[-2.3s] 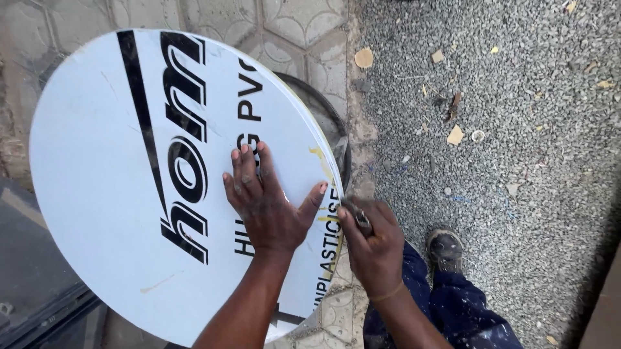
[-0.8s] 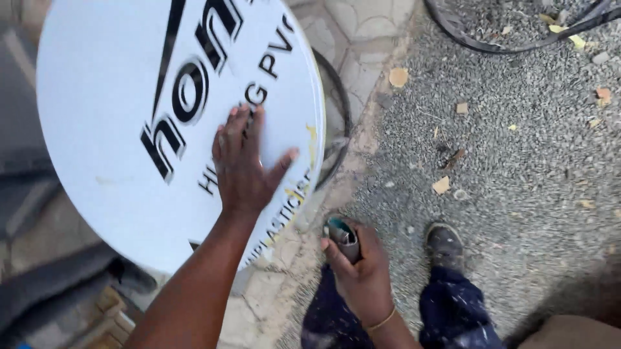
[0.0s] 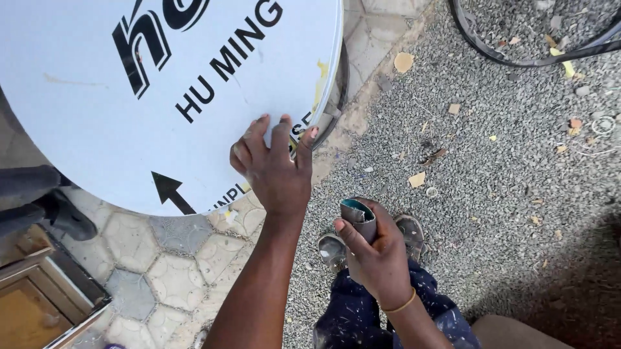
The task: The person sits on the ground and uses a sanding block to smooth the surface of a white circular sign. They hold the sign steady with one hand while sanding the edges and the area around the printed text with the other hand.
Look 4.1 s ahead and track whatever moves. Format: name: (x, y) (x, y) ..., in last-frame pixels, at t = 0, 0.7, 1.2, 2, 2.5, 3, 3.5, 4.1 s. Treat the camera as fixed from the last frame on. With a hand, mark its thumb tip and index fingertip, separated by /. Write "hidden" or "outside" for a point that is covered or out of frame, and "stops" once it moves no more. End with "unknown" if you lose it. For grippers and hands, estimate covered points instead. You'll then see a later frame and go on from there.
folded grey sandpaper with teal backing: (359, 219) (317, 237) (309, 224) (311, 198) (307, 208) (305, 207) (302, 209) (297, 210)
left hand: (315, 130)/(288, 119) (291, 227)/(272, 213) (286, 210)/(285, 211) (238, 212)/(245, 201) (243, 199)/(251, 192) (292, 199)/(292, 198) (299, 176)/(292, 180) (250, 223)/(259, 214)
right hand: (335, 226)/(344, 209) (306, 247)/(299, 206) (292, 223)/(289, 185) (284, 192)/(290, 158) (298, 203)/(301, 175) (307, 218)/(276, 186) (304, 201)/(282, 174) (297, 219)/(264, 177)

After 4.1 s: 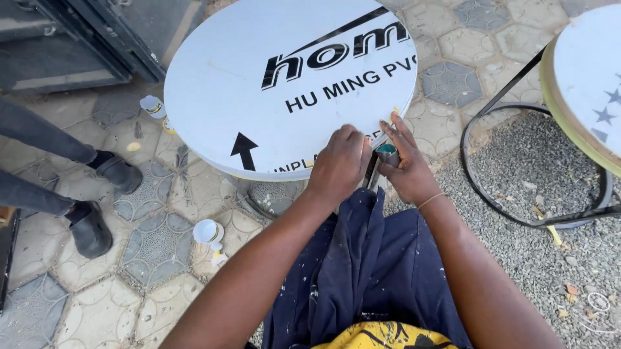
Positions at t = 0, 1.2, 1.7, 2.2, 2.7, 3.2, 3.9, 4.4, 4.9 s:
folded grey sandpaper with teal backing: (387, 155) hidden (382, 159) (385, 160) (406, 182) (397, 197) (405, 175) stops
left hand: (366, 139)/(360, 147) (382, 141)/(377, 136) (356, 156)/(351, 159) (338, 145)/(341, 154) (366, 159)/(369, 165) (396, 148)/(381, 133) (381, 148)/(370, 133) (379, 149)/(384, 128) (388, 130)/(380, 133)
right hand: (382, 165)/(377, 121) (379, 165)/(382, 125) (377, 169)/(376, 124) (379, 169)/(380, 124) (409, 155)/(414, 144) (418, 169)/(408, 164) (427, 149)/(410, 151) (420, 148)/(415, 142) (416, 151)/(411, 145)

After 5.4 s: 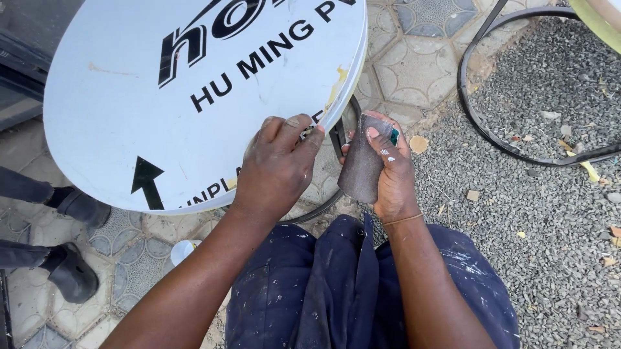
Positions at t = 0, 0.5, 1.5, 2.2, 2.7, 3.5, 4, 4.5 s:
folded grey sandpaper with teal backing: (367, 158) (363, 161) (349, 153) (351, 155) (359, 153) (346, 145) (356, 141) (356, 141)
left hand: (312, 141)/(319, 134) (323, 132)/(325, 130) (301, 142)/(302, 107) (317, 128)/(308, 91) (293, 115)/(310, 87) (306, 116)/(315, 105) (309, 115)/(317, 105) (312, 116)/(320, 107)
right hand: (371, 130)/(369, 113) (368, 134)/(362, 116) (360, 137)/(354, 124) (369, 135)/(356, 119) (368, 132)/(359, 121) (331, 124)/(359, 122) (346, 117)/(368, 119) (340, 118)/(373, 120)

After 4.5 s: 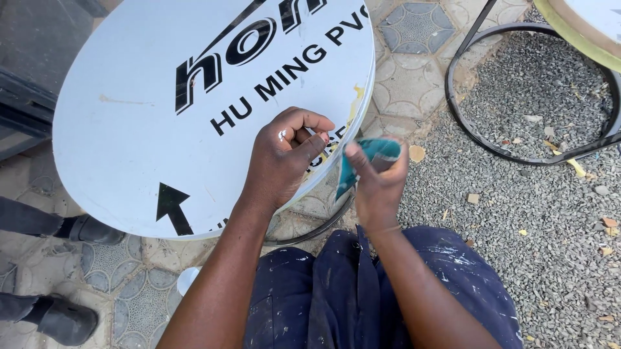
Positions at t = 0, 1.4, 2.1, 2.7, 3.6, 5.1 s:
folded grey sandpaper with teal backing: (364, 162) (354, 170) (365, 156) (356, 157) (361, 165) (410, 174)
left hand: (323, 142)/(329, 132) (325, 140)/(331, 130) (329, 136)/(329, 133) (324, 134)/(326, 132) (327, 136)/(328, 132) (377, 145)/(361, 144)
right hand: (348, 141)/(379, 141) (336, 157)/(368, 148) (354, 138)/(381, 136) (340, 142)/(369, 138) (347, 150)/(374, 147) (404, 148)/(412, 151)

